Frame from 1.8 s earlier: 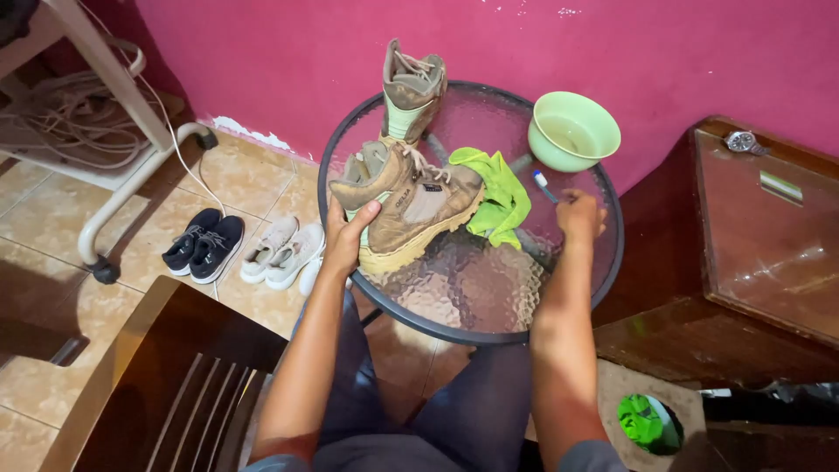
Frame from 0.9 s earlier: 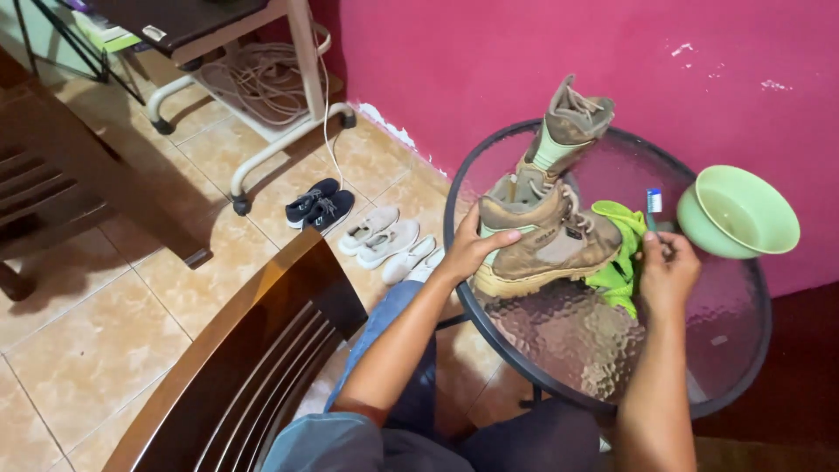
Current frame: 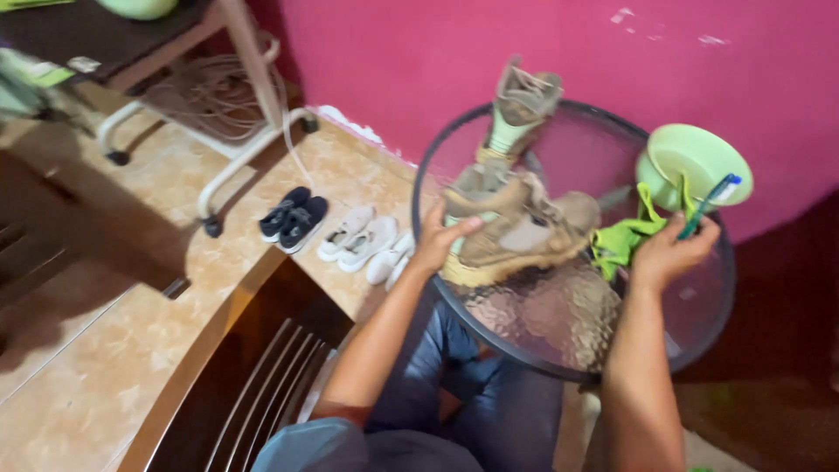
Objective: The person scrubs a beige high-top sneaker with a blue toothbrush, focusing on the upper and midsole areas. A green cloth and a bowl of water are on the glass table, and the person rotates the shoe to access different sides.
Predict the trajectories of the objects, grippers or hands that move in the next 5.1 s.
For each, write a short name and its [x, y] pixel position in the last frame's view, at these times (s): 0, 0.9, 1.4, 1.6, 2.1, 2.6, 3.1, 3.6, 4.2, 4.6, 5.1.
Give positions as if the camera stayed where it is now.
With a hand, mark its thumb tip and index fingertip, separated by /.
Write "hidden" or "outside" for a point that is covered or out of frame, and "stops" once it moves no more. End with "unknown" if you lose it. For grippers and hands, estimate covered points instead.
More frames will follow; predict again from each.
beige high-top sneaker: [514, 231] [526, 223] [585, 204] [583, 211] [583, 216] [579, 198] [579, 199] [585, 202] [575, 205] [572, 200] [567, 198]
blue toothbrush: [705, 208] [648, 186] [654, 181] [648, 177] [689, 180] [657, 211] [620, 217] [605, 229] [623, 224] [638, 215] [636, 218]
left hand: [477, 221]/[471, 193] [527, 236]/[480, 197] [623, 233]/[560, 180] [609, 230]/[568, 177] [583, 255]/[586, 148] [595, 181]/[583, 140] [597, 179]/[584, 150] [602, 183]/[591, 155] [586, 183]/[581, 158] [583, 180]/[577, 157] [578, 180]/[577, 156]
right hand: [683, 217]/[696, 219] [636, 205]/[637, 197] [638, 209]/[631, 197] [631, 209]/[626, 198] [664, 209]/[655, 200] [671, 215]/[643, 237] [633, 211]/[654, 217] [613, 225]/[636, 226] [626, 220]/[657, 223] [644, 210]/[672, 219] [640, 214]/[666, 222]

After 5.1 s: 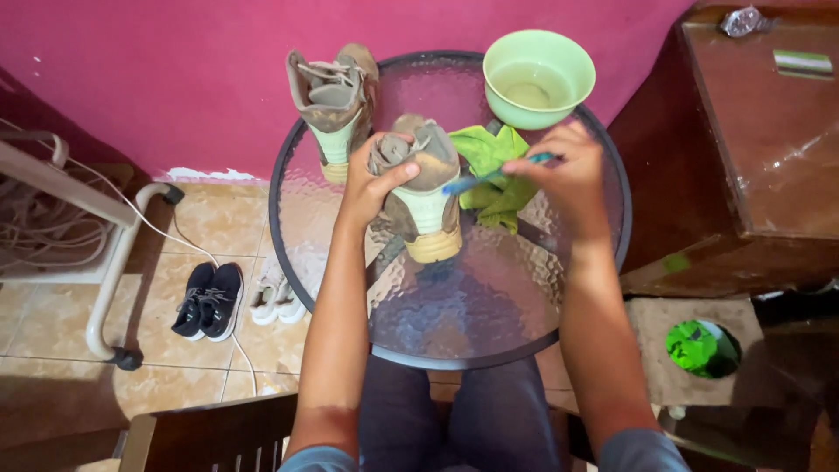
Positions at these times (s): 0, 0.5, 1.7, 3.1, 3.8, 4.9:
beige high-top sneaker: [421, 187] [418, 191] [422, 192] [442, 179] [442, 180] [455, 181]
blue toothbrush: [494, 174] [476, 185] [489, 180] [485, 191] [499, 187] [520, 210]
left hand: [419, 166]/[408, 138] [416, 167]/[406, 142] [423, 169]/[411, 146] [459, 171]/[428, 148] [457, 181]/[433, 143] [485, 187]/[446, 162]
right hand: [496, 170]/[524, 165] [475, 182]/[503, 170] [492, 173]/[511, 166] [482, 187]/[512, 180] [497, 182]/[522, 173] [530, 204]/[552, 206]

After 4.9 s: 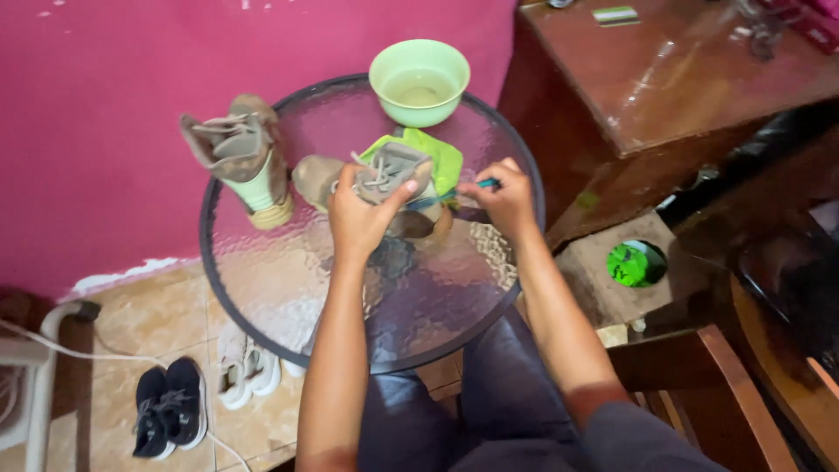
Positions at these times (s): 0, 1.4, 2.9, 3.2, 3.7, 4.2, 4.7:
right hand: [457, 187]/[477, 183] [445, 201]/[466, 195] [450, 193]/[467, 189] [441, 204]/[461, 200] [444, 196]/[465, 194] [455, 189]/[473, 188] [461, 184]/[479, 185]

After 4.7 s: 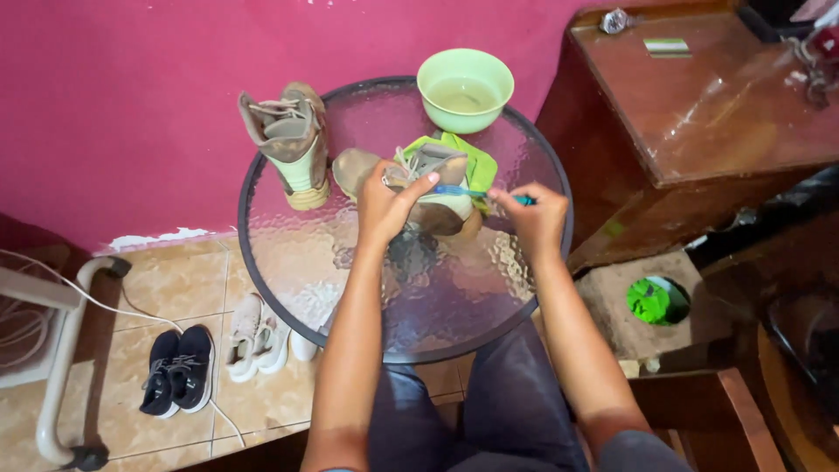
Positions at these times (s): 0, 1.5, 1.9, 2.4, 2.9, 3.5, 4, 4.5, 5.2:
beige high-top sneaker: [422, 186] [427, 188] [422, 191] [424, 191] [424, 191] [421, 191] [421, 198] [418, 203] [416, 208]
blue toothbrush: [482, 195] [461, 207] [487, 203] [479, 204] [472, 203] [483, 203] [477, 213] [474, 215] [468, 225]
left hand: [436, 176]/[406, 175] [446, 182]/[414, 175] [441, 183]/[409, 177] [442, 186]/[411, 179] [442, 183]/[412, 176] [438, 183]/[406, 176] [428, 188]/[404, 178] [427, 195]/[406, 183] [418, 196]/[399, 182]
right hand: [490, 192]/[507, 196] [465, 205]/[488, 205] [495, 203]/[510, 202] [486, 205]/[509, 205] [473, 203]/[498, 203] [487, 203]/[509, 204] [478, 211]/[498, 210] [477, 213]/[497, 210] [469, 223]/[490, 224]

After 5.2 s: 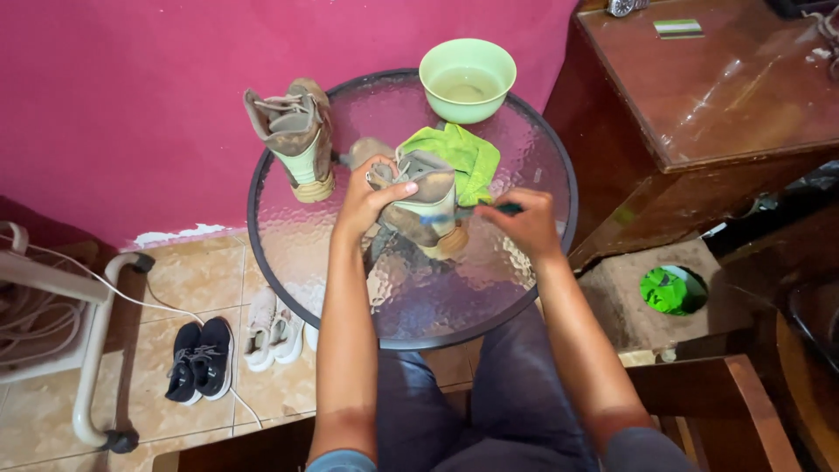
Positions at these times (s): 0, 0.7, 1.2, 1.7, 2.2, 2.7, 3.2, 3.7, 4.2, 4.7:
beige high-top sneaker: [416, 197] [416, 199] [411, 199] [405, 204] [406, 205] [403, 209] [398, 210] [392, 216] [394, 211] [400, 208]
blue toothbrush: [469, 214] [485, 214] [486, 223] [478, 234] [472, 254] [462, 259] [457, 258] [474, 244] [457, 247] [467, 252]
left hand: [417, 185]/[398, 172] [416, 188]/[399, 175] [415, 195]/[400, 178] [409, 204]/[395, 183] [411, 210]/[395, 186] [411, 213]/[397, 191] [409, 213]/[395, 191] [405, 216]/[393, 194] stops
right hand: [469, 211]/[491, 212] [486, 212]/[508, 209] [490, 221]/[509, 216] [480, 229]/[503, 222] [478, 252]/[503, 245] [465, 259]/[491, 250] [459, 255]/[485, 250] [476, 244]/[490, 235] [459, 246]/[477, 235] [469, 247]/[484, 235]

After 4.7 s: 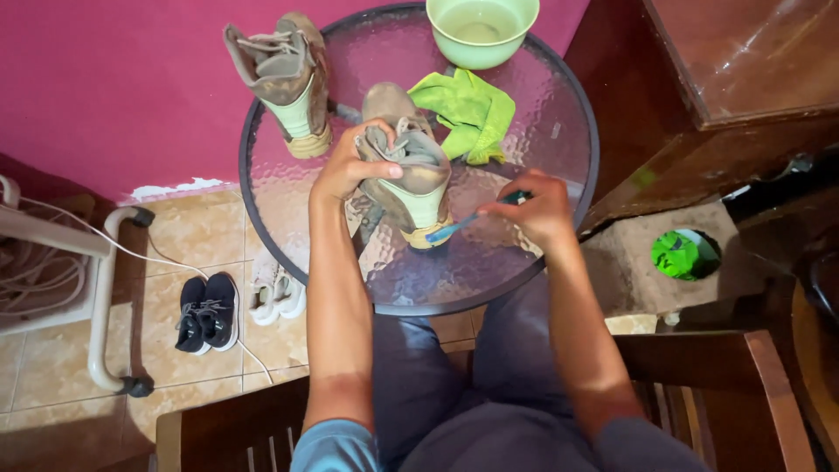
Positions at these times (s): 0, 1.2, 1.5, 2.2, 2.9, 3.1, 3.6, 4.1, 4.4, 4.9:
beige high-top sneaker: [406, 167] [408, 165] [408, 165] [412, 167] [423, 163] stops
blue toothbrush: [477, 216] [488, 217] [486, 218] [500, 214] [506, 222] [493, 234] [510, 223] [523, 215] [498, 225] [496, 221]
left hand: [406, 175]/[395, 144] [407, 175]/[397, 145] [411, 175]/[400, 144] [416, 165]/[400, 139] [440, 163]/[414, 134] [443, 165]/[414, 142] [446, 165]/[414, 146] stops
right hand: [480, 211]/[497, 198] [489, 213]/[509, 199] [489, 213]/[510, 198] [502, 209]/[526, 197] [516, 213]/[536, 208] [500, 229]/[527, 224] [514, 222]/[545, 217] [525, 212]/[554, 205] [502, 222]/[528, 214] [501, 217]/[526, 212]

